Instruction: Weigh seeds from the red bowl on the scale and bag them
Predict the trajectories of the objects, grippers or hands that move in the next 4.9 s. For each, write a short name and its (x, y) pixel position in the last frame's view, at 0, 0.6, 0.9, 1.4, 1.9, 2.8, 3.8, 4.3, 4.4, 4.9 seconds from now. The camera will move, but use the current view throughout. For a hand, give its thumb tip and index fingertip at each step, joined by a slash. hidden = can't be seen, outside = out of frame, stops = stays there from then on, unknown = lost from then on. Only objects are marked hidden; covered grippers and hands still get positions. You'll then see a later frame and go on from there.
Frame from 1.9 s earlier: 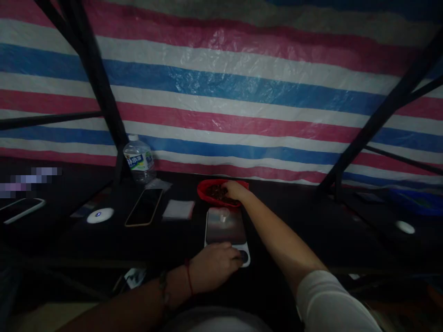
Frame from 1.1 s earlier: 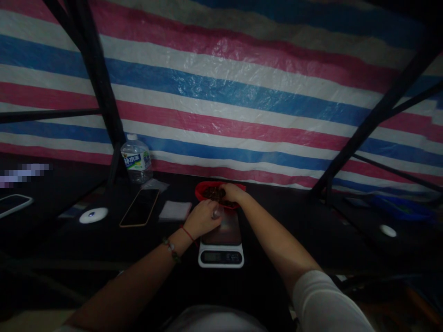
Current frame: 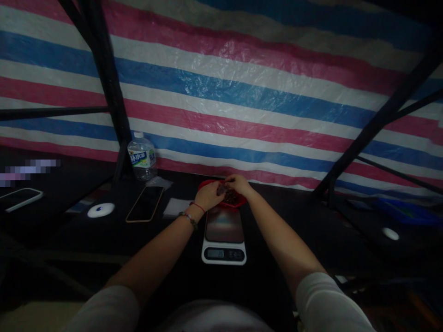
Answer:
left hand: (224, 193)/(222, 189) (221, 195)/(219, 189) (220, 195)/(218, 190) (220, 195)/(218, 188) (219, 191)/(212, 185) (220, 196)/(216, 191) (221, 194)/(215, 189) (218, 194)/(216, 182) (217, 194)/(215, 180) (213, 195)/(218, 187)
right hand: (226, 185)/(224, 182) (220, 189)/(216, 186) (219, 188)/(216, 185) (226, 182)/(219, 181) (220, 196)/(216, 195) (221, 190)/(217, 184) (224, 190)/(218, 184) (220, 191)/(218, 184) (221, 191)/(219, 183) (228, 191)/(222, 189)

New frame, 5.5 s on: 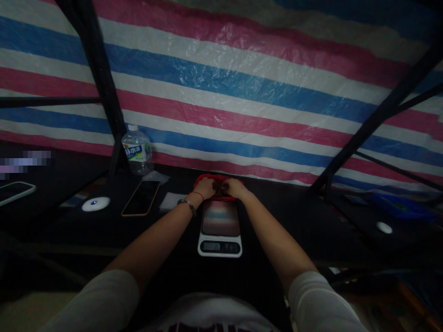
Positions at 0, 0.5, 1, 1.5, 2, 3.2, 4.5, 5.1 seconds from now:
small clear plastic cup: (217, 186) (221, 185) (223, 184) (226, 183) (229, 184) (231, 186) stops
left hand: (216, 190)/(216, 189) (217, 186)/(221, 185) (222, 182)/(229, 178) (219, 199)/(217, 201) (225, 196)/(223, 200) (220, 182)/(224, 182) (231, 185)/(233, 183) (230, 183)/(231, 181)

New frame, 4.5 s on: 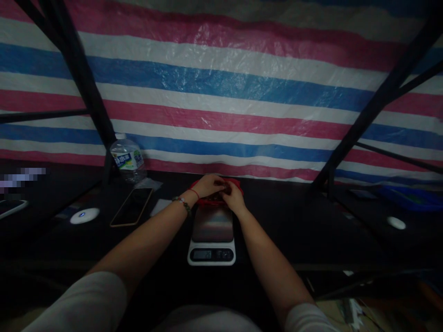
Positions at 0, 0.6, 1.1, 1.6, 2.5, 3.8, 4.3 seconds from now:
small clear plastic cup: (226, 189) (225, 190) (225, 191) (223, 192) (213, 214) stops
small clear plastic bag: hidden hidden hidden hidden (174, 205) (215, 214) (209, 215)
left hand: (224, 188)/(226, 185) (223, 185)/(224, 183) (225, 189)/(225, 187) (198, 181)/(199, 181) (178, 219)/(184, 197) (218, 242)/(210, 234) (210, 238)/(196, 248)
right hand: (222, 193)/(222, 182) (221, 194)/(220, 185) (221, 194)/(219, 185) (218, 198)/(218, 188) (221, 206)/(220, 193) (213, 223)/(217, 231) (208, 235)/(211, 244)

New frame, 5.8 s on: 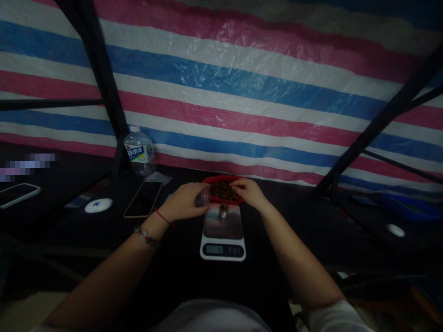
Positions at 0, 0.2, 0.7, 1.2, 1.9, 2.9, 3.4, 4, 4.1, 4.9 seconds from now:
small clear plastic bag: (202, 198) (199, 196) (199, 195) (201, 200) (202, 198) (202, 200) (200, 205) (193, 233) (194, 223) (212, 188)
left hand: (208, 208)/(212, 188) (205, 205)/(207, 187) (204, 203)/(206, 187) (207, 207)/(209, 193) (208, 207)/(210, 192) (208, 208)/(211, 195) (205, 213)/(209, 204) (192, 236)/(196, 235) (196, 227)/(199, 225) (216, 190)/(217, 185)
right hand: (233, 188)/(228, 186) (223, 195)/(218, 191) (224, 192)/(221, 190) (229, 193)/(225, 191) (224, 208)/(220, 208) (224, 209)/(221, 204) (215, 230)/(211, 229) (237, 208)/(233, 208) (234, 208)/(230, 207) (236, 188)/(235, 188)

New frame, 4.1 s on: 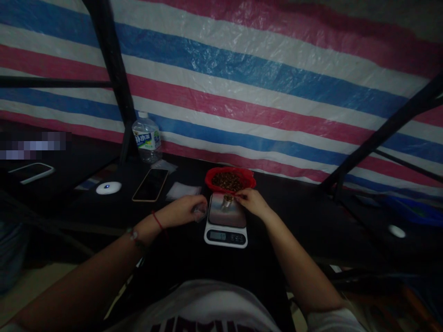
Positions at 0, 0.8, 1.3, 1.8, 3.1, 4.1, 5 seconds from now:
small clear plastic cup: (228, 201) (228, 201) (228, 201) (226, 193) (222, 189) (231, 200) (229, 201)
small clear plastic bag: (199, 210) (218, 178) (223, 181) (220, 195) (215, 191) (200, 193) (203, 183)
left hand: (201, 214)/(204, 212) (222, 180)/(223, 175) (229, 189)/(229, 178) (226, 201)/(231, 184) (224, 200)/(222, 186) (210, 177)/(210, 172) (214, 187)/(212, 181)
right hand: (238, 199)/(233, 198) (241, 179)/(239, 180) (235, 183)/(230, 181) (221, 195)/(220, 195) (223, 194)/(218, 184) (230, 206)/(227, 193) (225, 183)/(221, 181)

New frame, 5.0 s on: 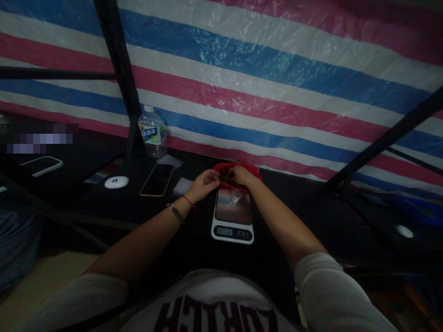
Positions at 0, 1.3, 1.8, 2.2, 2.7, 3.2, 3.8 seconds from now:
small clear plastic cup: (236, 196) (236, 196) (236, 196) (236, 196) (231, 175) (228, 175) (226, 174)
small clear plastic bag: (210, 179) (209, 179) (210, 179) (225, 191) hidden hidden hidden
left hand: (221, 183)/(219, 176) (220, 184)/(219, 178) (220, 184)/(220, 179) (232, 200)/(232, 189) (237, 181)/(233, 173) (230, 177)/(229, 171) (230, 180)/(226, 170)
right hand: (231, 179)/(227, 177) (234, 182)/(229, 180) (237, 181)/(232, 179) (236, 182)/(232, 174) (238, 183)/(234, 182) (239, 174)/(235, 174) (231, 175)/(225, 173)

